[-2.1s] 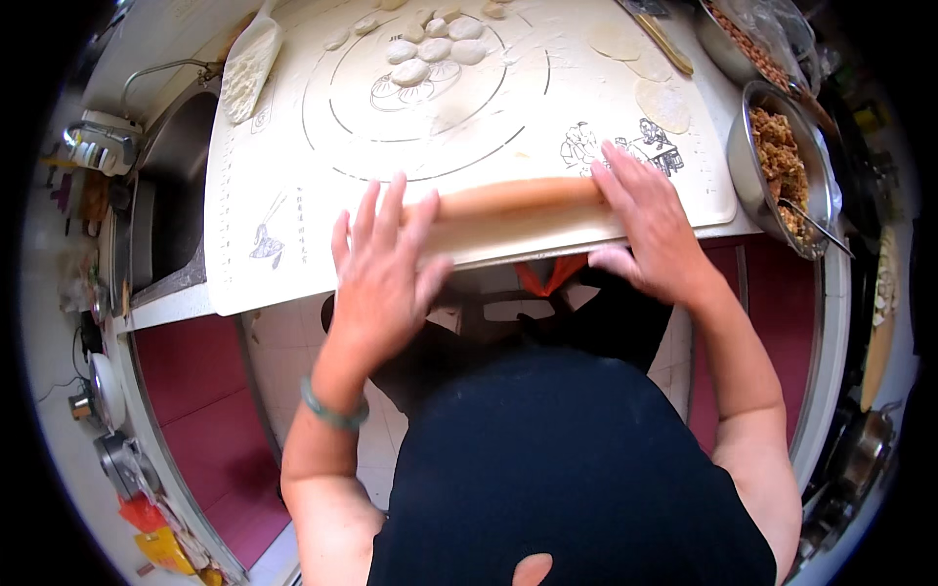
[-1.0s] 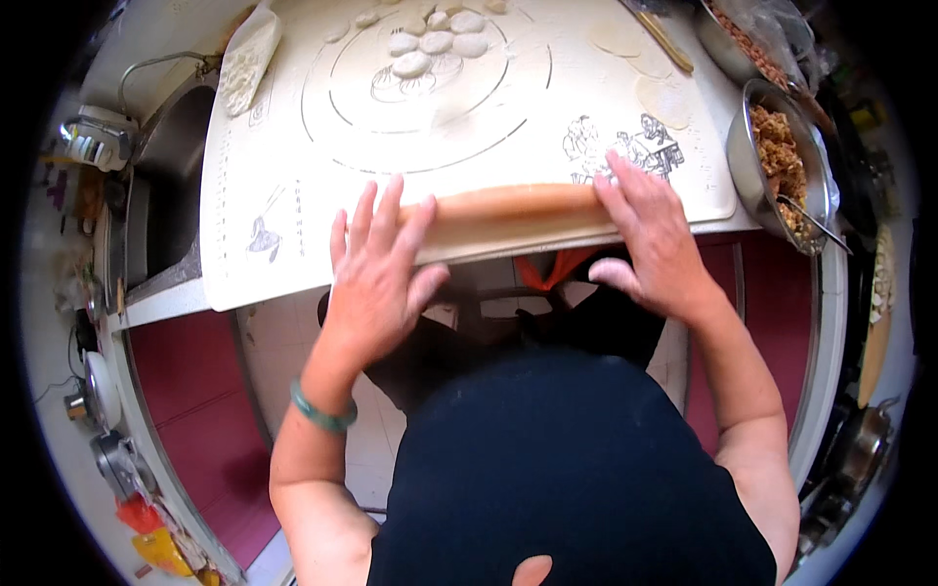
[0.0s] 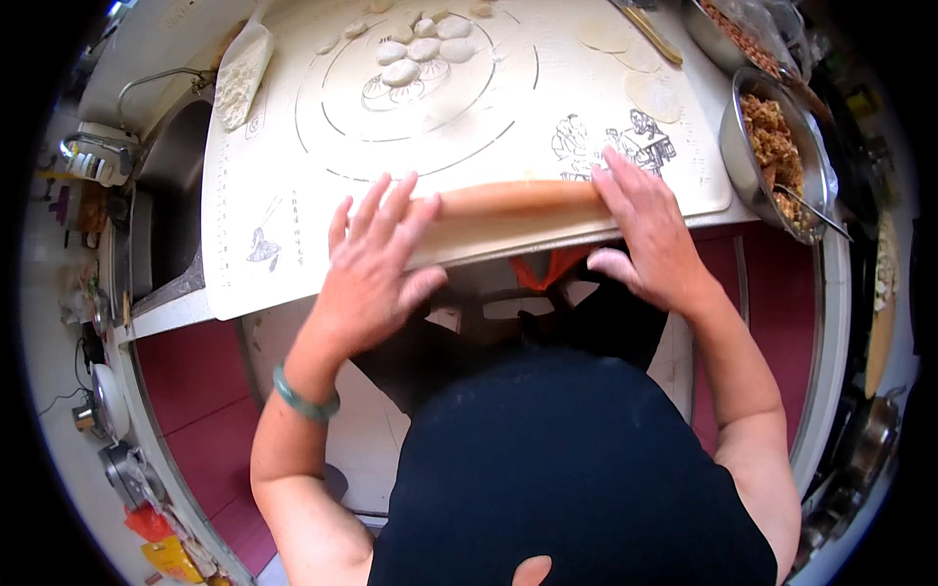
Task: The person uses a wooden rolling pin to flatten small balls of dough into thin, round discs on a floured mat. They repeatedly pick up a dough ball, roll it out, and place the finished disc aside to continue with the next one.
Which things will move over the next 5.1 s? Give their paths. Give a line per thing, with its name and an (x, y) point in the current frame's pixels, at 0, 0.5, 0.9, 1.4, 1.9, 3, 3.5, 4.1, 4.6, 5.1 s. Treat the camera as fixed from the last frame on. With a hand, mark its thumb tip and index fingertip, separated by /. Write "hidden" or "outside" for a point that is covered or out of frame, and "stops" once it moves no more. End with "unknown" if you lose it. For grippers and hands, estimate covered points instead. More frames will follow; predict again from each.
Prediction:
wooden rolling pin: (513, 196) (518, 206) (521, 202) (516, 189) (501, 158) (245, 113) (242, 119) (243, 131) stops
thin round dough disc: hidden hidden hidden (517, 213) (506, 201) (502, 188) (571, 145) (647, 103) stops
small piece of dough: (457, 50) (457, 50) (457, 50) (457, 50) (457, 50) (457, 50) (457, 50) (477, 96) (494, 140) (497, 162)
left hand: (439, 260)/(429, 186) (447, 282)/(435, 206) (448, 278)/(434, 203) (439, 251)/(418, 180) (428, 197)/(415, 153) (319, 193)/(320, 205) (322, 193)/(325, 202) (317, 186)/(320, 198) (309, 187)/(314, 194) (313, 191)/(319, 202)
right hand: (586, 247)/(597, 160) (596, 253)/(602, 169) (597, 246)/(606, 162) (589, 231)/(598, 149) (567, 167)/(575, 105) (524, 155)/(524, 145) (579, 67)/(568, 32) (499, 197)/(477, 135) (499, 135)/(496, 118) (500, 117)/(496, 90)

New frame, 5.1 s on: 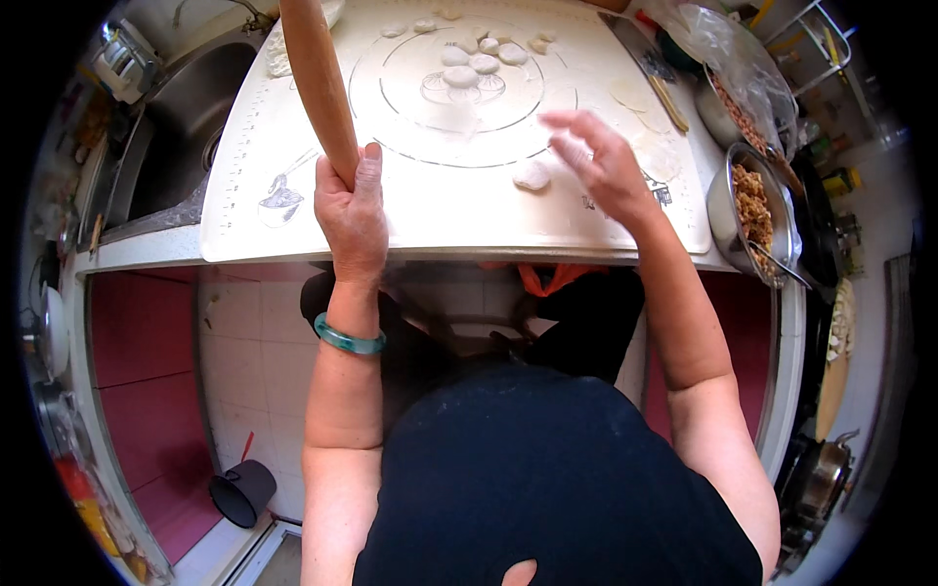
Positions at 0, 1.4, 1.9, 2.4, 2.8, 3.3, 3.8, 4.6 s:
wooden rolling pin: (318, 73) (397, 65) (392, 98) (329, 92) (393, 113) (489, 175) (498, 155) (500, 201)
small piece of dough: (531, 176) hidden (508, 185) (503, 186) (499, 187) (503, 190) (499, 182) hidden
left hand: (370, 150)/(365, 164) (405, 156)/(395, 165) (374, 193)/(361, 195) (346, 183)/(346, 190) (366, 212)/(353, 207) (413, 202)/(410, 168) (428, 159)/(419, 116) (420, 235)/(417, 178)
right hand: (547, 138)/(543, 117) (515, 184)/(514, 137) (509, 197)/(501, 171) (419, 204)/(404, 194) (509, 196)/(497, 168) (569, 181)/(576, 137) (556, 175)/(571, 127) (553, 242)/(571, 168)

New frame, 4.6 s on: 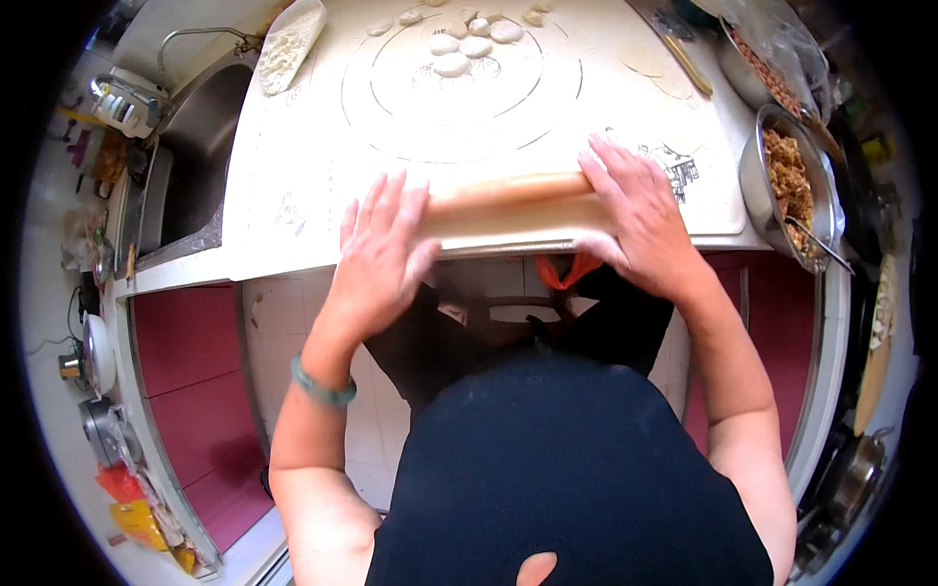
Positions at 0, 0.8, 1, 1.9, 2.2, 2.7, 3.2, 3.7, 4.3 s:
wooden rolling pin: (507, 192) (501, 163) (506, 193) (508, 205) (495, 136) (494, 137) (495, 134) (497, 137) (499, 146)
left hand: (427, 236)/(417, 177) (431, 203)/(418, 148) (432, 247)/(423, 184) (439, 262)/(431, 196) (421, 161)/(407, 114) (427, 162)/(412, 113) (426, 155)/(411, 110) (427, 164)/(408, 113) (435, 175)/(415, 119)
right hand: (570, 232)/(583, 148) (565, 196)/(573, 119) (575, 232)/(581, 147) (580, 239)/(584, 158) (551, 150)/(560, 84) (552, 153)/(560, 89) (555, 149)/(567, 86) (555, 155)/(565, 90) (562, 168)/(569, 100)

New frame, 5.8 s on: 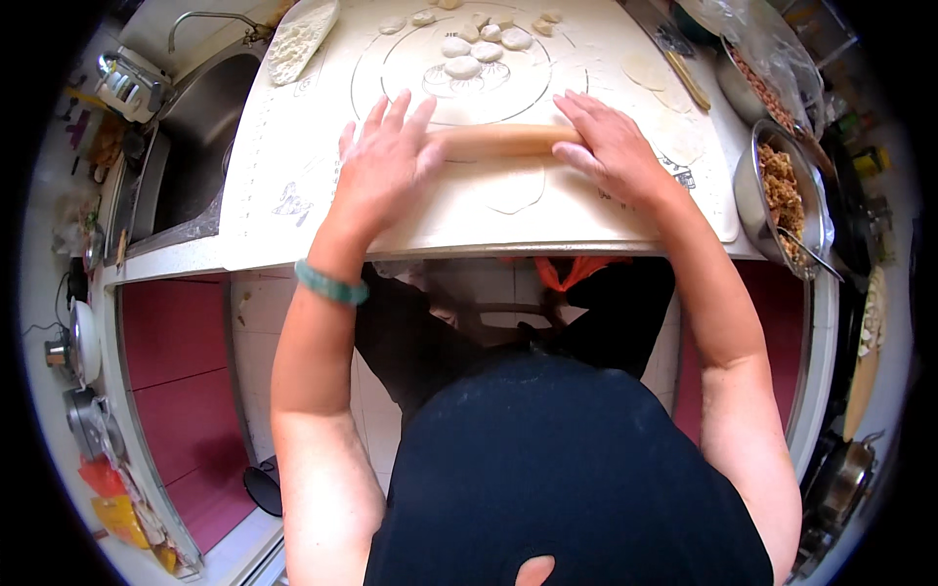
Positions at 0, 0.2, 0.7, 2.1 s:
wooden rolling pin: (503, 141) (514, 197) (511, 208) (514, 179)
left hand: (437, 149)/(423, 98) (445, 253)/(441, 190) (449, 267)/(444, 201) (454, 220)/(441, 158)
right hand: (558, 161)/(566, 100) (573, 246)/(581, 165) (572, 265)/(579, 176) (566, 205)/(571, 139)

